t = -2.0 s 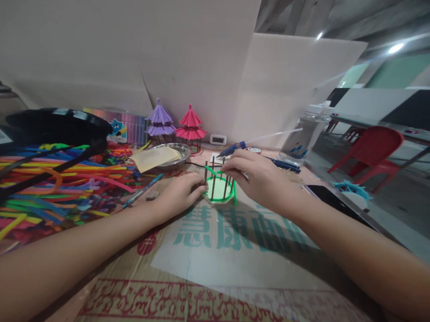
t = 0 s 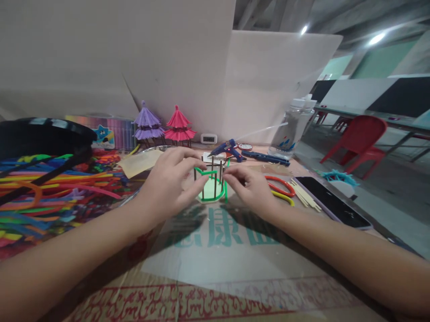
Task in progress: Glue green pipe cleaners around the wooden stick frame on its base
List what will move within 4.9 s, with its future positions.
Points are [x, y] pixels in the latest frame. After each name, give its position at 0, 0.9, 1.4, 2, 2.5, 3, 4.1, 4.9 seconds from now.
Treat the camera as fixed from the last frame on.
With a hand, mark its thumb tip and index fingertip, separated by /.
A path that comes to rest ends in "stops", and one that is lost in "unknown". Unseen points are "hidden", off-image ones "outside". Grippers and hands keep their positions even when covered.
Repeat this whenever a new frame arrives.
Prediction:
blue hot glue gun: [227, 148] [230, 144] [258, 144] [262, 158] [259, 165] [258, 164] [257, 165] [257, 158]
left hand: [204, 175]/[203, 169] [211, 177]/[211, 168] [211, 171]/[210, 168] [212, 176]/[212, 169] [210, 171]/[207, 171] stops
right hand: [226, 172]/[225, 176] [231, 154]/[231, 152] [246, 156]/[244, 151] [256, 166]/[251, 173] [250, 173]/[256, 184] [250, 172]/[259, 185] [248, 174]/[254, 177] [254, 167]/[254, 180]

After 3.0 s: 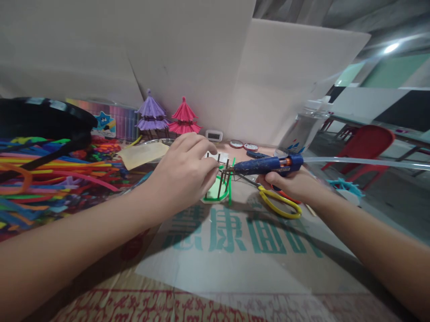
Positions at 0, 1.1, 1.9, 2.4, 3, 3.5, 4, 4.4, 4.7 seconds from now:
blue hot glue gun: [271, 166] [271, 167] [273, 159] [245, 138] [233, 145] stops
left hand: [218, 168]/[211, 169] [216, 167]/[214, 170] [217, 168]/[213, 170] [215, 210]/[209, 216] [204, 201]/[198, 169] [205, 200]/[201, 170] [204, 201]/[201, 171] [204, 201]/[202, 170] [203, 197]/[200, 169]
right hand: [258, 174]/[267, 188] [256, 175]/[262, 179] [264, 168]/[262, 183] [239, 148]/[245, 150] [233, 153]/[236, 152] [240, 157]/[241, 152] [238, 159]/[241, 152] [250, 163]/[248, 153] [250, 172]/[251, 173]

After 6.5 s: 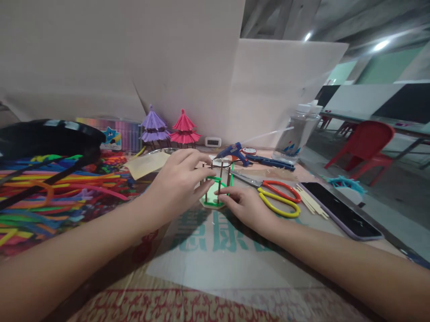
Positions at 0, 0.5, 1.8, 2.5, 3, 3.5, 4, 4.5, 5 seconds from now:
left hand: [212, 178]/[215, 176] [214, 175]/[214, 175] [216, 178]/[216, 179] [210, 191]/[205, 151] [216, 204]/[212, 186] [215, 204]/[213, 184] [216, 204]/[211, 187] [216, 203]/[212, 186] [210, 201]/[209, 187]
right hand: [220, 196]/[214, 197] [219, 197]/[215, 199] [219, 196]/[214, 200] [222, 196]/[217, 197] [231, 169]/[225, 171] [225, 174]/[214, 179] [228, 172]/[216, 176] [227, 175]/[215, 179] [237, 165]/[241, 170]

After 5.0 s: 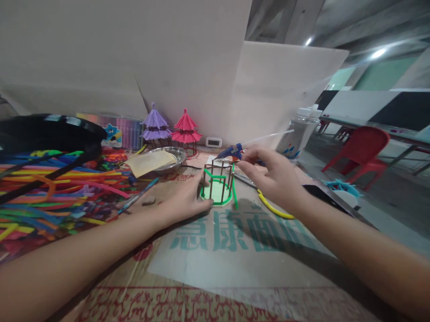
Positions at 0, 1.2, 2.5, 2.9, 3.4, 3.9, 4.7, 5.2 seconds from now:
long green pipe cleaner: [234, 193] [236, 188] [237, 187] [237, 187] [241, 195] [273, 206] stops
left hand: [211, 200]/[210, 187] [209, 195]/[211, 177] [208, 193]/[213, 168] [206, 193]/[214, 176] [206, 194]/[214, 175] [206, 184]/[219, 169] [207, 185]/[219, 172] [210, 184]/[220, 162]
right hand: [240, 166]/[244, 171] [237, 193]/[232, 187] [237, 198]/[229, 201] [238, 196]/[230, 199] [242, 212]/[233, 217] [229, 215]/[227, 218] stops

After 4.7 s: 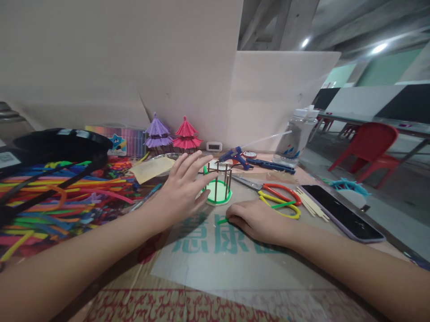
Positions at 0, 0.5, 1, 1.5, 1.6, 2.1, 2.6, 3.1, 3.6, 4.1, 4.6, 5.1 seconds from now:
long green pipe cleaner: [272, 207] [273, 208] [262, 169] [257, 162] [256, 167] [256, 168] [255, 170] [255, 170] [254, 172] [257, 169] [263, 165] [276, 163]
left hand: [206, 189]/[217, 176] [208, 187]/[217, 167] [219, 167]/[217, 172] [216, 165]/[225, 166] [216, 164]/[222, 166] [208, 158]/[214, 158] [216, 169]/[213, 175] [213, 167]/[216, 160] [217, 172]/[214, 174] [219, 160]/[223, 162] [218, 159]/[213, 174] [222, 215]/[214, 213]
right hand: [229, 218]/[228, 221] [229, 218]/[229, 220] [233, 170]/[230, 172] [233, 165]/[226, 166] [230, 167]/[224, 168] [233, 166]/[229, 168] [231, 168]/[228, 170] [234, 166]/[230, 168] [230, 169]/[224, 170] [235, 164]/[230, 165] [240, 161]/[236, 163] [249, 153]/[243, 155]

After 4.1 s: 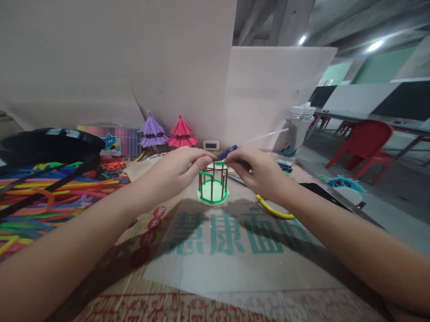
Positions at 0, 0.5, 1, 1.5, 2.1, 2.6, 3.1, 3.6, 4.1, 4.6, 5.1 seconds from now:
long green pipe cleaner: [253, 168] [259, 164] [272, 161] [248, 172] [245, 174] stops
left hand: [213, 159]/[218, 162] [212, 159]/[208, 174] [216, 216]/[207, 215] [202, 165]/[211, 158] [217, 185]/[214, 151] [215, 188]/[221, 158] [209, 172]/[213, 174] [212, 171]/[213, 173] [214, 174]/[213, 177] stops
right hand: [231, 163]/[226, 164] [235, 160]/[232, 162] [245, 152]/[239, 154] [229, 167]/[222, 169] [228, 169]/[221, 171] [227, 172]/[219, 176] [227, 174]/[220, 178] [226, 175]/[219, 178] [227, 176]/[220, 179] [228, 176]/[225, 179] [229, 176]/[225, 181]

